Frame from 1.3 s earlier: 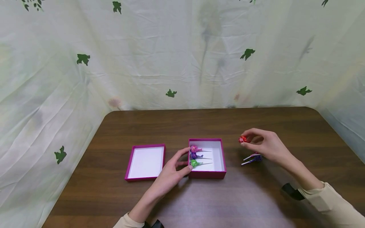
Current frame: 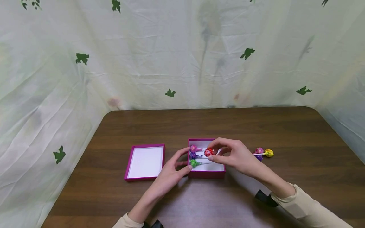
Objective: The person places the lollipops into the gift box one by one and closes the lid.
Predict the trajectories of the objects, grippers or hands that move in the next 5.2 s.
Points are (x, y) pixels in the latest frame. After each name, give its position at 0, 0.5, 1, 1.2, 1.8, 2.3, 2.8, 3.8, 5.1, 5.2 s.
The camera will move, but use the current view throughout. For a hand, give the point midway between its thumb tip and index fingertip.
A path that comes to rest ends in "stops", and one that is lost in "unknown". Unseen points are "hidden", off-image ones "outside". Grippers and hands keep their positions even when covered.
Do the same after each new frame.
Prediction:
red lollipop: (209, 152) (201, 157) (197, 165) (196, 167) stops
right hand: (203, 154) (195, 159) (191, 165) (191, 167) (193, 167) (194, 168) (194, 167) (206, 159) (250, 159) (252, 159)

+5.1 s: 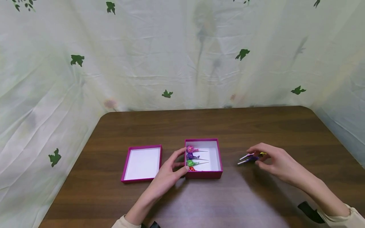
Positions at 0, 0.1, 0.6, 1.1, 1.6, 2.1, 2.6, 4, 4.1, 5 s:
purple lollipop: (253, 159) (253, 159) (253, 159) (250, 163) (246, 166) (242, 167) (242, 166) (243, 155) (242, 154) (227, 148)
right hand: (246, 158) (248, 159) (247, 158) (246, 162) (240, 166) (237, 169) (235, 168) (236, 157) (235, 156) (220, 150)

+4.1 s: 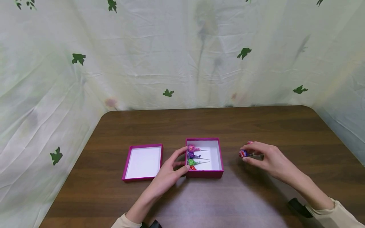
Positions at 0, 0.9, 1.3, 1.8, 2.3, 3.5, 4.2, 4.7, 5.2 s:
purple lollipop: (244, 153) (228, 147) (216, 146) (202, 148) (199, 150) stops
right hand: (237, 156) (221, 149) (209, 148) (195, 151) (192, 151) (193, 152) (194, 150) (210, 152) (232, 148)

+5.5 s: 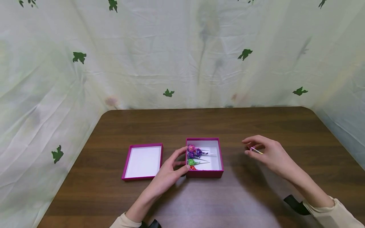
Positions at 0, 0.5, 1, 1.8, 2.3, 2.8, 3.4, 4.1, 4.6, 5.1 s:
pink lollipop: (250, 147) (251, 146) (249, 147) (249, 148) (245, 145) (244, 143) (237, 142) (220, 147) (206, 152) (203, 157)
right hand: (238, 148) (242, 147) (243, 149) (242, 150) (238, 147) (239, 144) (232, 144) (215, 149) (201, 153) (198, 158)

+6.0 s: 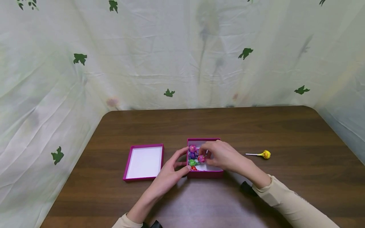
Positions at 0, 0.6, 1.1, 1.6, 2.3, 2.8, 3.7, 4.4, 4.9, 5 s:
yellow lollipop: (266, 155) (266, 155) (266, 155) (266, 155) (266, 155) (266, 155) (265, 157) (261, 159) (257, 160) (256, 160)
right hand: (197, 159) (197, 159) (197, 159) (198, 155) (224, 156) (244, 155) (257, 158) (254, 161) (249, 162) (249, 163)

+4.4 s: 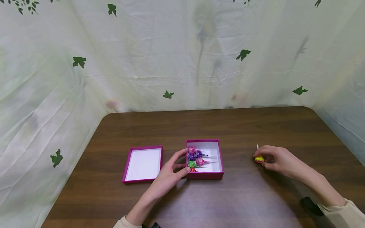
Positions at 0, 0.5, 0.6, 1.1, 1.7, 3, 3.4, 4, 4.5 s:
yellow lollipop: (259, 160) (256, 161) (255, 160) (252, 158) (244, 152) (222, 150) (211, 157) (206, 160) (204, 163)
right hand: (253, 162) (249, 163) (248, 163) (244, 160) (238, 155) (216, 152) (205, 159) (201, 163) (197, 164)

